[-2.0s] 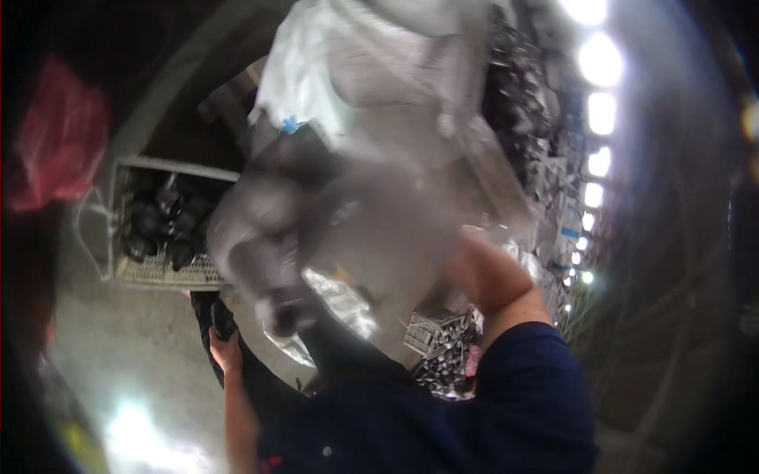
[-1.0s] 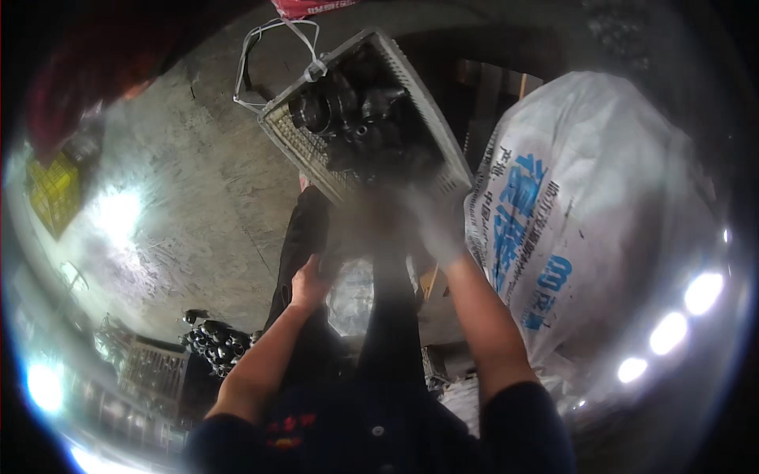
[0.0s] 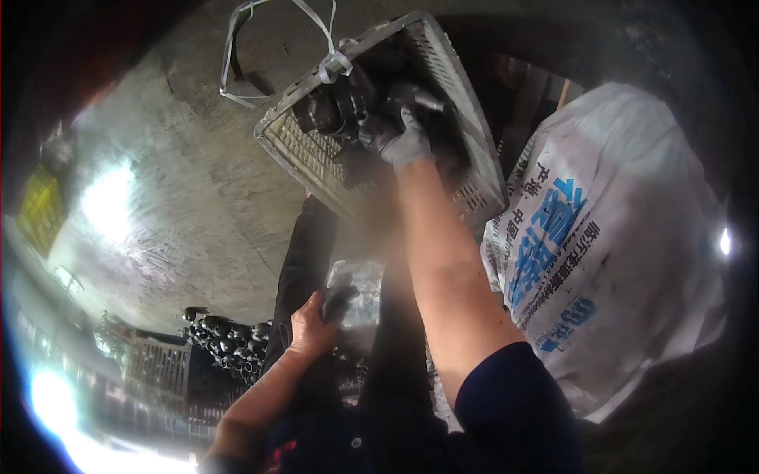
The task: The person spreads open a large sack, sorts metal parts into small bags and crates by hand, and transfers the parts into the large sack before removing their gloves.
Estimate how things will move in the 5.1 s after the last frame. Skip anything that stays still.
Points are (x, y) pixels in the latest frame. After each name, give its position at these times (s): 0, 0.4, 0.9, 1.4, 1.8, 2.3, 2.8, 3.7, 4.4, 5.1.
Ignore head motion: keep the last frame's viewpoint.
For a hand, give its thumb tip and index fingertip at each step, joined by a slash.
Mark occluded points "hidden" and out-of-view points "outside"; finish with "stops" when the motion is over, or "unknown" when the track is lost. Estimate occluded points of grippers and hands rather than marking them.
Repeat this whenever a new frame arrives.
black and gray work glove: (337, 302) (342, 285) (354, 268) (356, 287) (348, 308) (312, 264) (299, 113) (304, 120) (514, 401) (589, 421)
bunch of dark metal castings: (397, 116) (564, 253) (660, 413) hidden hidden hidden hidden hidden hidden hidden
bunch of dark metal castings: hidden hidden hidden hidden (371, 159) (367, 156) (357, 122) (369, 132) (614, 399) hidden
left hand: (341, 315)/(329, 291) (351, 302)/(342, 282) (359, 286)/(351, 265) (360, 301)/(348, 284) (355, 320)/(343, 302) (329, 279)/(312, 248) (316, 132)/(300, 117) (320, 117)/(322, 113) (531, 378)/(553, 357) (587, 414)/(595, 411)
right hand: (402, 106)/(387, 104) (569, 274)/(553, 241) (651, 407)/(655, 400) (545, 371)/(561, 348) (352, 185)/(344, 161) (357, 187)/(355, 164) (368, 116)/(368, 97) (354, 104)/(365, 92) (594, 411)/(604, 405) (629, 401)/(634, 395)

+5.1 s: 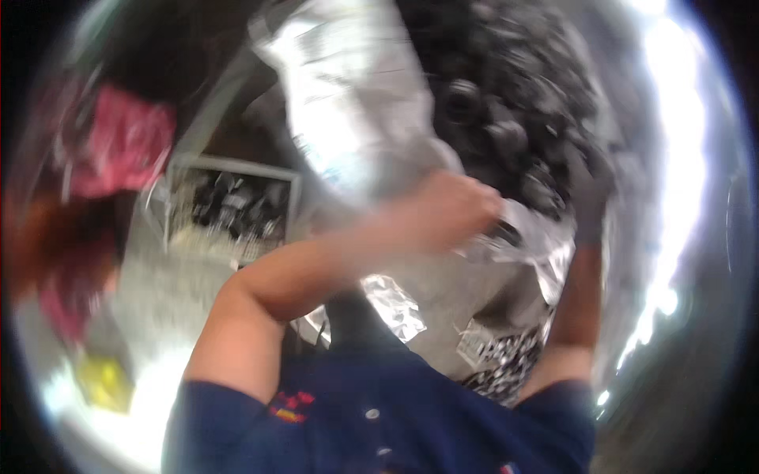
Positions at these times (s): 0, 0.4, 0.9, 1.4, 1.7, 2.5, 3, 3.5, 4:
black and gray work glove: (503, 231) (269, 255) (211, 250) (192, 232) (191, 229) (177, 248) (364, 22) (284, 165) (261, 279)
bunch of dark metal castings: hidden (226, 228) (255, 223) (247, 223) (249, 230) (241, 219) (563, 126) hidden hidden
dark metal casting: hidden (201, 207) (201, 207) (207, 204) (209, 211) (204, 247) outside hidden hidden
left hand: (477, 228)/(482, 212) (278, 260)/(268, 247) (216, 257)/(208, 250) (209, 217)/(210, 208) (210, 215)/(211, 212) (188, 252)/(186, 244) (381, 46)/(387, 1) (361, 158)/(374, 139) (268, 279)/(264, 274)
right hand: (571, 149)/(571, 138) (286, 250)/(274, 233) (277, 229)/(275, 218) (240, 228)/(254, 227) (248, 232)/(254, 234) (253, 232)/(253, 236) (569, 164)/(556, 157) (538, 143)/(531, 133) (272, 226)/(269, 207)

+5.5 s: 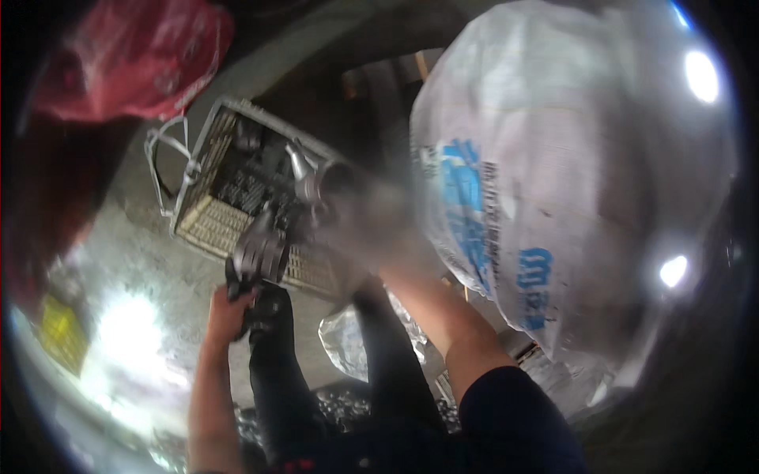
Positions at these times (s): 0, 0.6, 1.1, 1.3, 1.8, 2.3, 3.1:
black and gray work glove: (237, 290) (677, 378) (671, 86) hidden hidden (277, 316) (221, 147)
large white woven sack: (557, 184) (557, 184) (557, 184) (564, 161) (541, 177) stops
bunch of dark metal castings: (326, 190) hidden (685, 291) (704, 262) hidden hidden hidden
left hand: (250, 296)/(247, 301) (711, 336)/(707, 305) (677, 83)/(668, 55) unknown

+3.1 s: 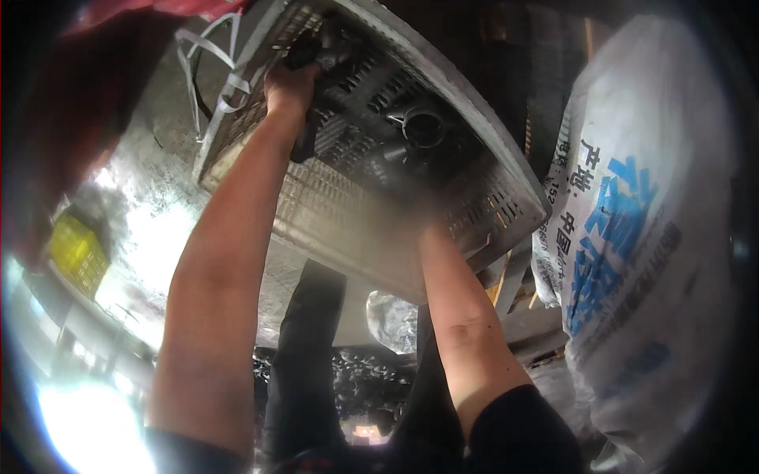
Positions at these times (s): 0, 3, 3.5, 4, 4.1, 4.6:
black and gray work glove: (302, 57) outside hidden hidden hidden hidden
large white woven sack: (640, 237) (640, 237) (689, 223) (693, 249) (705, 242) (697, 231)
left hand: (318, 69)/(298, 58) outside unknown

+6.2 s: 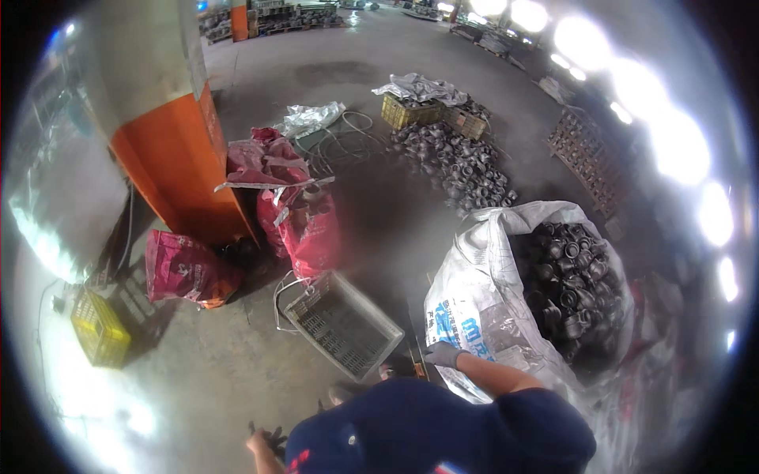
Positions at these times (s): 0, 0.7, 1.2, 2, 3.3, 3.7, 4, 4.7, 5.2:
black and gray work glove: (270, 440) (289, 443) (302, 445) outside outside outside outside outside outside
left hand: (261, 428)/(265, 429) (319, 450)/(313, 455) (291, 432)/(295, 436) outside outside outside outside outside outside
right hand: (425, 360)/(424, 356) (434, 334)/(432, 335) (455, 365)/(454, 363) (428, 342)/(425, 341) (317, 327)/(316, 328) (300, 330)/(298, 332) (282, 314)/(282, 316) (167, 397)/(170, 398) (171, 398)/(172, 401)

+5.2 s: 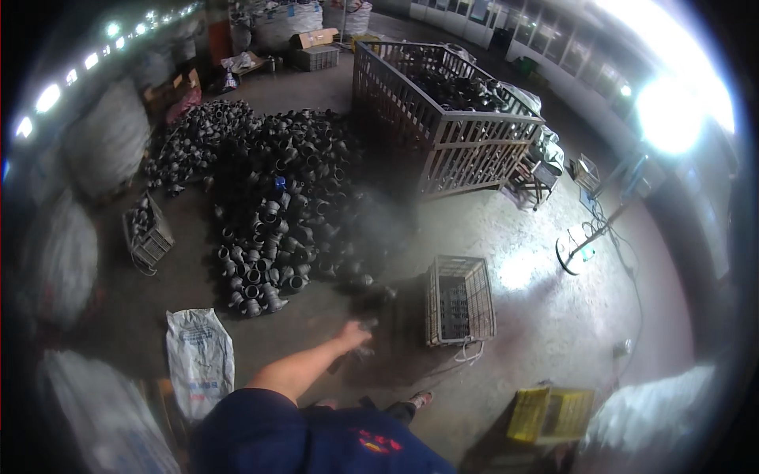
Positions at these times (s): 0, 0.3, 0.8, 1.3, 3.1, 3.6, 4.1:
black and gray work glove: (363, 338) (355, 346) (440, 310) (572, 261) (680, 241) (601, 202) (594, 193)
left hand: (369, 337)/(366, 333) (361, 346)/(354, 343) (447, 303)/(446, 303) (570, 273)/(572, 268) (644, 159)/(650, 152) (599, 197)/(600, 196) (592, 192)/(591, 193)
right hand: (423, 443)/(424, 437) (460, 441)/(465, 433) (518, 403)/(516, 400) (552, 280)/(555, 275) (686, 236)/(682, 241) (611, 200)/(609, 196) (600, 186)/(598, 180)

